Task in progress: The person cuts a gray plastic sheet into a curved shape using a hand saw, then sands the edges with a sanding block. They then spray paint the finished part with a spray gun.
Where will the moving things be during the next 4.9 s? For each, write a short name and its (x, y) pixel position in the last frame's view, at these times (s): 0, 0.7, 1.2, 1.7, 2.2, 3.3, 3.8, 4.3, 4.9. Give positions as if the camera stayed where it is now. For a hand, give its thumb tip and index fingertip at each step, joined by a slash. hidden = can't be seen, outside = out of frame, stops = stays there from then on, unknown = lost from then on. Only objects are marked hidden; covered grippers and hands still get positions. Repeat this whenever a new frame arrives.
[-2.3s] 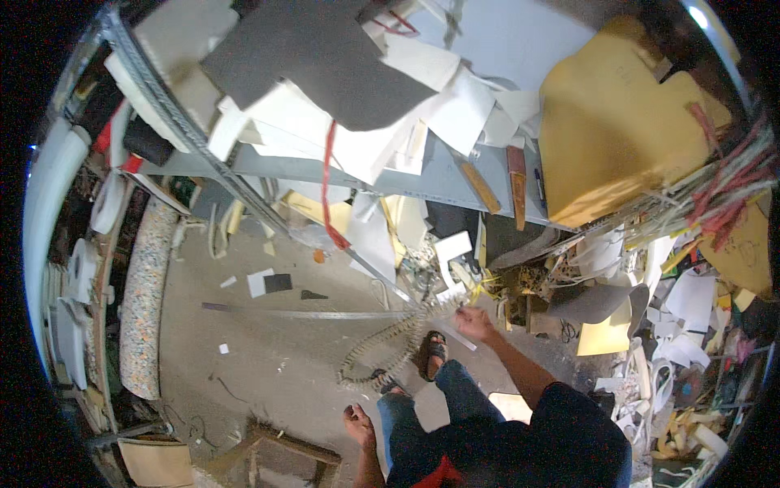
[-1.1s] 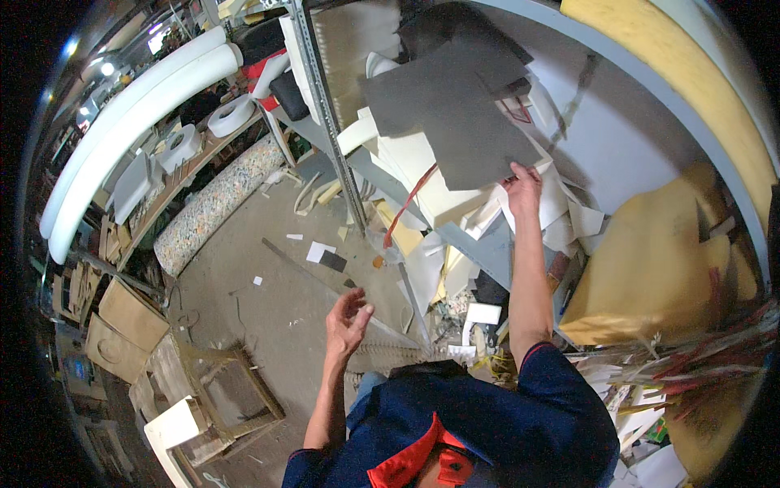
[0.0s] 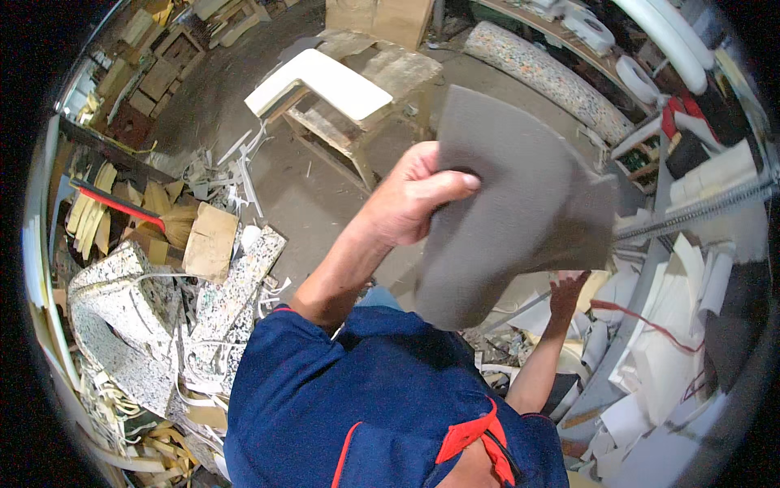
large dark gray foam sheet: (512, 207) (207, 110) (379, 100) (400, 123) (344, 129) (342, 100) (332, 113) (324, 106) (327, 102)
left hand: (472, 183)/(492, 163) (160, 119)/(158, 106) (211, 98)/(226, 87) (298, 89)/(307, 91) (270, 80)/(275, 79) (276, 60)/(278, 59) (272, 72)/(275, 72) (269, 74)/(273, 72) (272, 69)/(276, 66)
right hand: (585, 276)/(583, 271) (259, 61)/(270, 70) (316, 13)/outside (437, 98)/(468, 106) (414, 114)/(452, 136) (422, 84)/(425, 97) (403, 104)/(404, 111) (395, 116)/(392, 128) (398, 116)/(397, 130)

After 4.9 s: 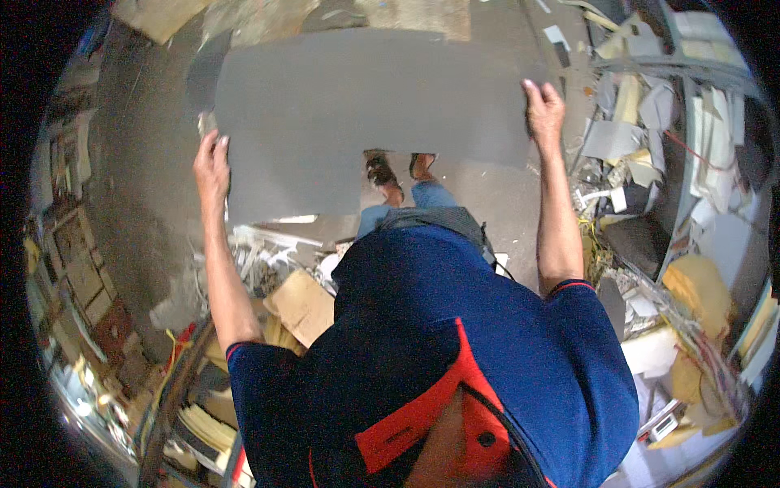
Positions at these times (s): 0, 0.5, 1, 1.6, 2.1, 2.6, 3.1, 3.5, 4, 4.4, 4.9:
large dark gray foam sheet: (366, 104) (355, 112) (351, 107) (353, 106) (357, 106) (368, 107) (366, 109) (375, 111) (376, 107) (380, 108) (388, 105)
left hand: (222, 140)/(217, 131) (233, 144)/(227, 136) (232, 145)/(227, 137) (240, 138)/(238, 128) (245, 142)/(240, 134) (240, 143)/(237, 138) (239, 143)/(235, 140) (235, 145)/(233, 142) (236, 144)/(231, 145) (376, 37)/(369, 22) (405, 40)/(396, 40)
right hand: (525, 82)/(540, 104) (525, 80)/(532, 96) (525, 79)/(537, 100) (525, 84)/(538, 104) (521, 87)/(532, 104) (517, 86)/(531, 104) (518, 81)/(530, 99) (510, 82)/(524, 101) (513, 81)/(528, 99) (515, 85)/(523, 95) (516, 86)/(521, 91)

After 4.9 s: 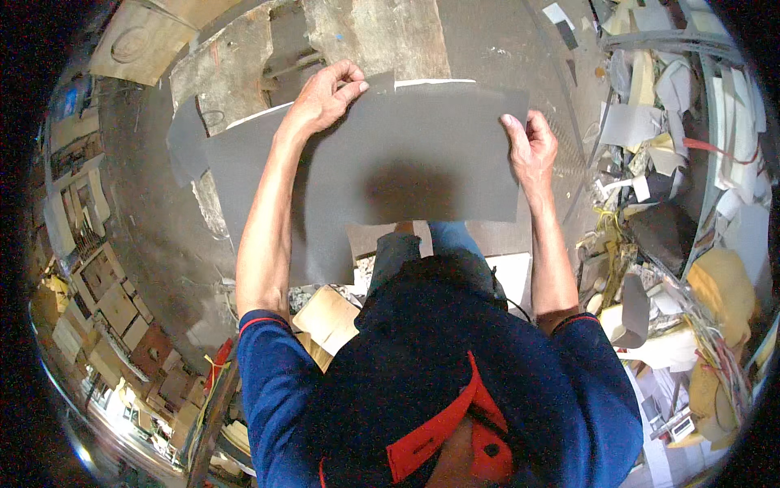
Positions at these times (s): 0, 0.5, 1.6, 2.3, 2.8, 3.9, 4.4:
large dark gray foam sheet: (360, 168) (369, 160) (344, 166) (298, 195) (316, 186) (325, 185) (349, 147)
left hand: (365, 86)/(357, 85) (363, 84)/(354, 78) (266, 84)/(257, 76) (251, 270)/(261, 267) (268, 259)/(273, 276) (263, 270)/(265, 280) (277, 210)/(267, 195)
right hand: (504, 118)/(512, 121) (495, 113)/(511, 115) (422, 137)/(450, 86) (352, 160)/(347, 115) (351, 267)/(379, 253) (293, 151)/(312, 100) (481, 86)/(512, 65)

